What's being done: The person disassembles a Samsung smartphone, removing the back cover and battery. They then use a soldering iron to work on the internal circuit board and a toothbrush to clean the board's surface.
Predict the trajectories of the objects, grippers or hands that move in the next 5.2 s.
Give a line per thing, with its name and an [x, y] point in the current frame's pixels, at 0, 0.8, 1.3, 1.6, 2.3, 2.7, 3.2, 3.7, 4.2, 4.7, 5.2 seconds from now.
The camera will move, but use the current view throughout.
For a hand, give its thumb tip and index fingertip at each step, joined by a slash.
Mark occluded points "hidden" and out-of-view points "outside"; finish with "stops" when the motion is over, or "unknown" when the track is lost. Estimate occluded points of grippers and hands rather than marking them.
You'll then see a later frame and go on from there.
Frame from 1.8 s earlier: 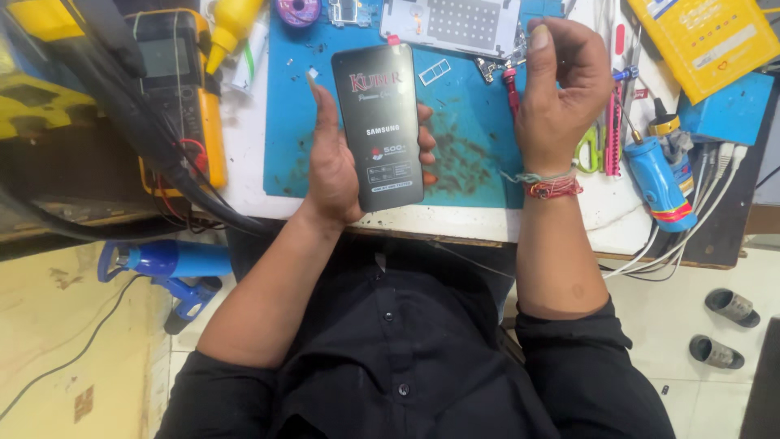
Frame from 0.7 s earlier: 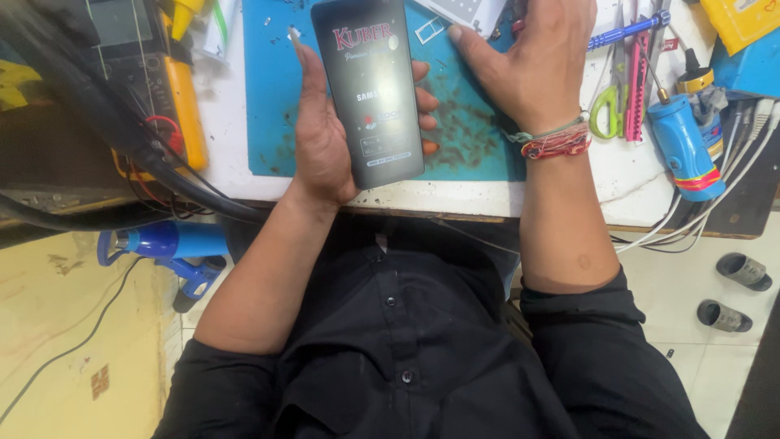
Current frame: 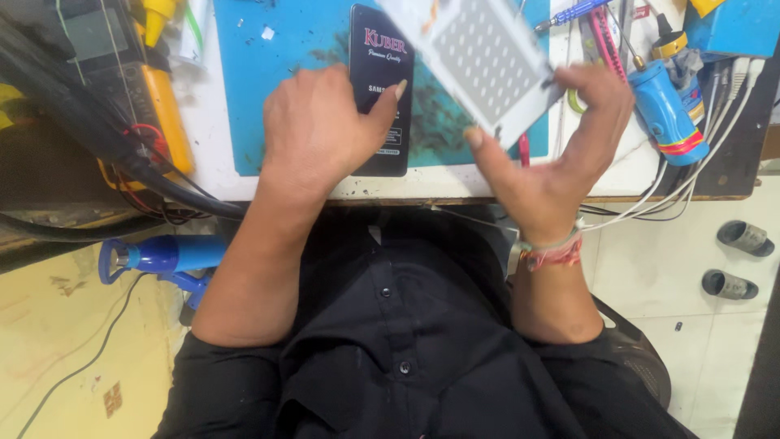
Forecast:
black Samsung smartphone: [381, 90] [362, 59] stops
white phone back cover: [475, 55] [333, 124] [331, 124] [327, 127] [325, 127] [306, 130] [297, 134] [295, 138] [301, 138] [284, 127] [273, 133]
blue rotary glue remover tool: [667, 113] [653, 100] [670, 128] [622, 169] [426, 245] [425, 241] [417, 250] [416, 251] [417, 249] [418, 248] [415, 254]
red screwdriver: [524, 149] [548, 215] hidden hidden hidden hidden hidden hidden hidden hidden hidden
left hand: [396, 92]/[351, 100] [251, 117]/[390, 79] [267, 109]/[393, 81] [266, 109]/[389, 80] [268, 113]/[380, 75] [258, 117]/[371, 72] [259, 117]/[372, 76] [258, 114]/[374, 78] [262, 107]/[375, 76] [235, 107]/[356, 64] [224, 117]/[344, 65]
right hand: [474, 128]/[559, 82] [649, 135]/[688, 100] [695, 132]/[670, 130] [659, 156]/[605, 155] [420, 263]/[433, 218] [414, 252]/[438, 217] [410, 262]/[434, 224] [409, 263]/[433, 227] [408, 262]/[433, 227] [410, 262]/[434, 227] [408, 268]/[429, 233]

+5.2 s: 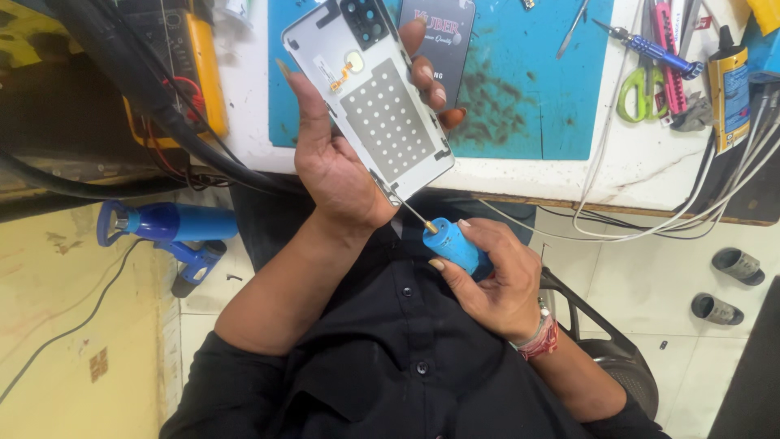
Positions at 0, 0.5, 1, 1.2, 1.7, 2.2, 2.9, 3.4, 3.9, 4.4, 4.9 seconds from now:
white phone back cover: [369, 98] [355, 94] [345, 90] [346, 90] [347, 96] [354, 102] [346, 102] [348, 104] [351, 109] [361, 113] [368, 116]
blue rotary glue remover tool: [456, 246] [455, 247] [457, 246] [457, 245] [452, 245] [448, 246] [464, 243] [464, 244] [456, 247] [449, 238] [444, 232]
left hand: [281, 80]/[414, 41] [267, 83]/[393, 42] [254, 79]/[379, 41] [253, 79]/[374, 39] [259, 83]/[372, 34] [276, 89]/[387, 46] [263, 89]/[374, 48] [262, 95]/[378, 47] [246, 116]/[390, 56] [251, 133]/[405, 68] [277, 128]/[418, 85]
right hand: [436, 261]/[464, 227] [435, 259]/[464, 227] [436, 258]/[466, 225] [438, 257]/[467, 222] [437, 260]/[457, 224] [432, 262]/[456, 225] [445, 255]/[475, 225] [445, 254]/[473, 225] [439, 260]/[466, 229] [431, 253]/[461, 220] [426, 247]/[457, 212]

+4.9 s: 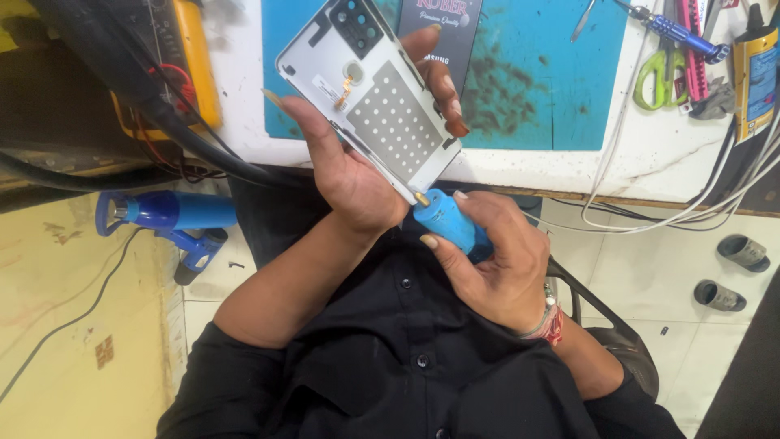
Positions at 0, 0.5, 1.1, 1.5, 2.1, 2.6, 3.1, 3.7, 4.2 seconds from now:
white phone back cover: [370, 98] [382, 102] [377, 102] [376, 100] [377, 101] [379, 101] [318, 101] [302, 127] [307, 127]
blue rotary glue remover tool: [448, 222] [448, 222] [446, 229] [443, 233] [441, 234] [441, 234] [439, 243] [429, 250] [425, 253]
left hand: [272, 110]/[425, 64] [291, 114]/[440, 64] [291, 116]/[430, 65] [297, 122]/[423, 57] [308, 127]/[424, 58] [312, 129]/[427, 59] [228, 150]/[352, 70] [191, 173]/[312, 112] [196, 169]/[319, 111]
right hand: [430, 237]/[464, 201] [427, 240]/[462, 202] [427, 248]/[457, 206] [428, 252]/[449, 209] [427, 257]/[444, 214] [428, 258]/[442, 215] [422, 264]/[441, 220] [411, 277]/[429, 227] [410, 280]/[426, 230]

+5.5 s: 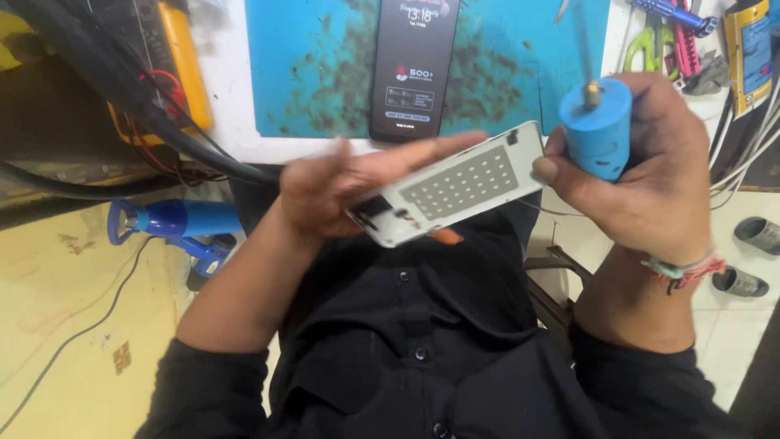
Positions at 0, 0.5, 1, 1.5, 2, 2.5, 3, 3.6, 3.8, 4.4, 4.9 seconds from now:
white phone back cover: [448, 185] [407, 139] [404, 145] [400, 141] [398, 139] [400, 136] [395, 135] [386, 129] [378, 122] [346, 111] [350, 115]
blue rotary glue remover tool: [597, 129] [487, 196] [468, 192] [456, 196] [447, 202] [435, 212] [440, 212] [434, 222] [430, 227] stops
left hand: [341, 148]/[481, 140] [337, 99]/[438, 70] [333, 130]/[416, 75] [330, 130]/[406, 68] [330, 127]/[405, 64] [330, 126]/[407, 62] [319, 122]/[397, 55] [299, 111]/[385, 42] [287, 104]/[374, 42] [247, 94]/[356, 62] [256, 89]/[363, 65]
right hand: [539, 165]/[578, 108] [473, 212]/[506, 165] [452, 203]/[484, 166] [443, 208]/[475, 170] [434, 215]/[466, 177] [423, 228]/[452, 187] [429, 227]/[458, 188] [424, 239]/[450, 197] [422, 243]/[446, 201] [422, 249]/[445, 207] [422, 249]/[442, 208]

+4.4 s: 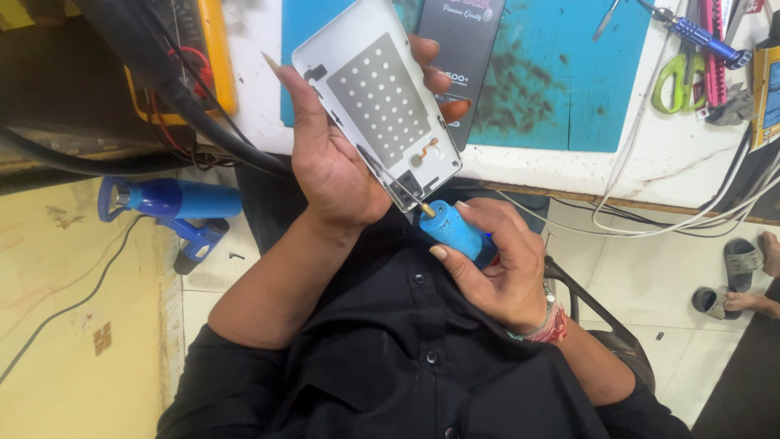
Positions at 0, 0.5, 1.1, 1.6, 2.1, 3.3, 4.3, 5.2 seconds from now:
white phone back cover: [378, 102] [381, 107] [383, 108] [378, 109] [375, 103] [320, 64] [421, 109] [407, 105]
blue rotary glue remover tool: [455, 233] [452, 232] [457, 231] [454, 229] [454, 228] [445, 235] [672, 141] [672, 141]
left hand: [277, 76]/[395, 52] [285, 72]/[402, 56] [289, 61]/[403, 42] [285, 56]/[395, 11] [279, 53]/[387, 1] [160, 172]/outside [341, 68]/[456, 52] [307, 27]/outside
right hand: [436, 249]/[465, 208] [436, 249]/[461, 208] [437, 246]/[465, 209] [436, 244]/[463, 205] [435, 244]/[463, 205] [429, 258]/[447, 211] [409, 184]/[420, 155] [585, 170]/[632, 139]

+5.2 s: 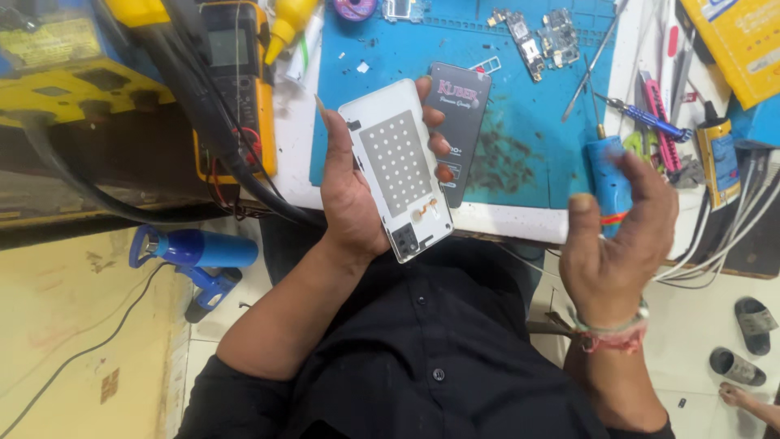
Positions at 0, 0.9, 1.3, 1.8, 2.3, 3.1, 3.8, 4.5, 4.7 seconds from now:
black Samsung smartphone: [456, 128] [456, 128] [456, 128] [449, 139] [451, 170] [424, 180] [399, 190] [435, 225] [433, 230]
white phone back cover: [395, 168] [421, 249] [672, 93] [611, 93] stops
small white SIM tray: [486, 66] [486, 66] [486, 66] [486, 66] [486, 66] [486, 66] [470, 121] [424, 178] [416, 189]
left hand: [318, 114]/[423, 90] [379, 187]/[459, 189] [438, 149]/[403, 98] [444, 157]/[411, 94] [417, 155]/[445, 146] [334, 123]/[448, 154] [328, 144]/[427, 176] [446, 244]/[444, 257] [447, 248]/[444, 258]
right hand: [549, 215]/[583, 189] [423, 207]/[433, 126] [708, 132]/[727, 130] [461, 191]/[479, 148] [453, 206]/[439, 193] [502, 140]/[501, 117] [470, 122]/[484, 112] [446, 193]/[438, 178] [444, 200]/[436, 185]

